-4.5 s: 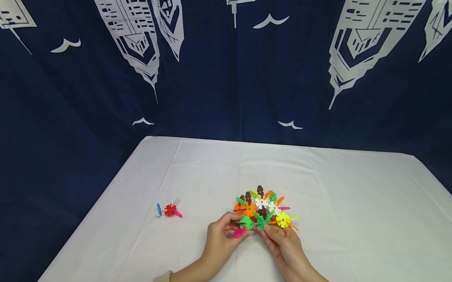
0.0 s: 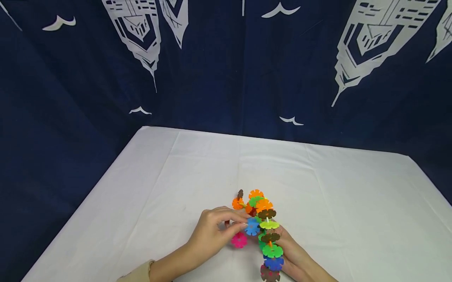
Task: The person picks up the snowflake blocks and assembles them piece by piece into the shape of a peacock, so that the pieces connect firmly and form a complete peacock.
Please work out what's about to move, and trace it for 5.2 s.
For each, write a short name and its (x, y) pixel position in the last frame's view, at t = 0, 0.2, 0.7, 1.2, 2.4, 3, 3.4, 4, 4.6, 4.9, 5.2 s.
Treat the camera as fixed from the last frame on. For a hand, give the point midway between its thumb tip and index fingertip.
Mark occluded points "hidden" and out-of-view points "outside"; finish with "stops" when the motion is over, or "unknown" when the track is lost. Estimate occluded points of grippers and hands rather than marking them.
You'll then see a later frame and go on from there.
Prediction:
large multicolored snowflake block assembly: hidden (254, 235) (251, 235) (252, 235) (253, 236) (256, 239) (248, 239) (219, 217) stops
blue, white, red and pink snowflake block piece: (246, 233) (236, 235) (237, 235) (234, 236) (236, 235) (238, 240) (232, 236) (206, 217) stops
brown, orange, yellow and red snowflake block piece: (242, 204) (242, 204) (242, 204) (242, 204) (242, 204) (242, 204) (242, 204) (242, 204) (242, 204) (252, 207) (257, 208)
left hand: (253, 226) (244, 228) (244, 229) (247, 232) (246, 233) (248, 239) (246, 239) (219, 216) stops

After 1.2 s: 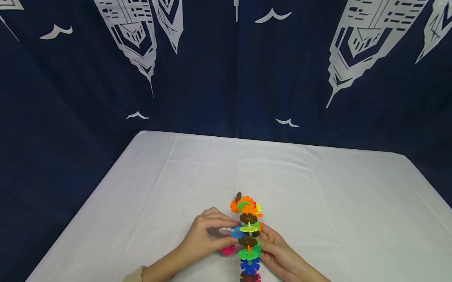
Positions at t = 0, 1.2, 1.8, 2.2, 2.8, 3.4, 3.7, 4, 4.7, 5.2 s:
large multicolored snowflake block assembly: (249, 237) (250, 238) (253, 240) (245, 240) (216, 219) stops
blue, white, red and pink snowflake block piece: (232, 237) (234, 237) (235, 242) (229, 238) (204, 220) (203, 217) stops
brown, orange, yellow and red snowflake block piece: (237, 203) (237, 203) (237, 203) (237, 203) (237, 203) (237, 203) (248, 208) (253, 209) (258, 210) (258, 209)
left hand: (244, 234) (243, 235) (246, 241) (243, 240) (216, 218) stops
right hand: (255, 228) (257, 229) (251, 238) (248, 234) (267, 205) (250, 214) (254, 214) (261, 209) (268, 207) (259, 192)

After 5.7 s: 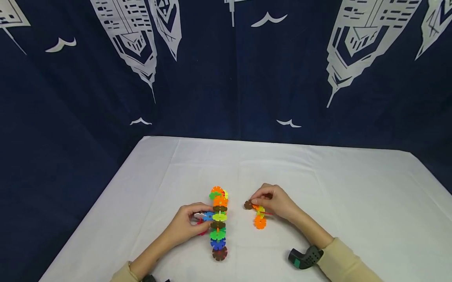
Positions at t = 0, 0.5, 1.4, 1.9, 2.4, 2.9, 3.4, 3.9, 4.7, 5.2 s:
large multicolored snowflake block assembly: (219, 222) (225, 214) (230, 217) (230, 216) (231, 216) (229, 218) (229, 220) stops
blue, white, red and pink snowflake block piece: (203, 220) (212, 214) (216, 215) (216, 216) (218, 217) stops
brown, orange, yellow and red snowflake block piece: (259, 213) (254, 215) (252, 217) (251, 219) (247, 224) (249, 222) (252, 221) (250, 220) (251, 222) (251, 223)
left hand: (219, 218) (225, 210) (229, 208) (229, 208) (229, 211) (228, 212) (228, 214) (230, 215) stops
right hand: (257, 201) (256, 210) (252, 215) (256, 205) (250, 216) (250, 217) (252, 216) (250, 215) stops

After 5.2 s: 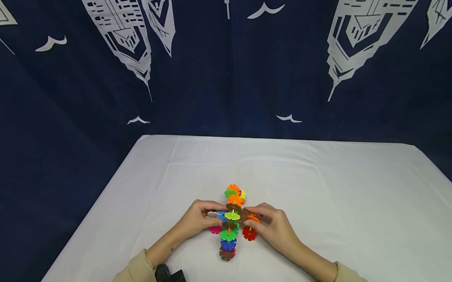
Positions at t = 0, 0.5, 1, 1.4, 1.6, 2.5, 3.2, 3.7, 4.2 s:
large multicolored snowflake block assembly: (232, 221) (234, 217) (234, 218) (233, 219) (233, 219) (234, 211) (244, 181) (251, 179) (256, 176)
blue, white, red and pink snowflake block piece: (217, 219) (218, 216) (219, 218) (218, 216) (217, 216) (219, 211) (230, 181) (235, 184) (248, 194)
brown, orange, yellow and red snowflake block piece: (251, 222) (252, 217) (253, 219) (252, 219) (252, 219) (253, 213) (260, 184) (263, 176) (259, 165)
left hand: (231, 216) (234, 214) (232, 214) (231, 213) (231, 213) (234, 205) (244, 177) (239, 187) (231, 171)
right hand: (249, 217) (250, 212) (252, 213) (251, 214) (250, 214) (251, 204) (260, 177) (268, 176) (281, 172)

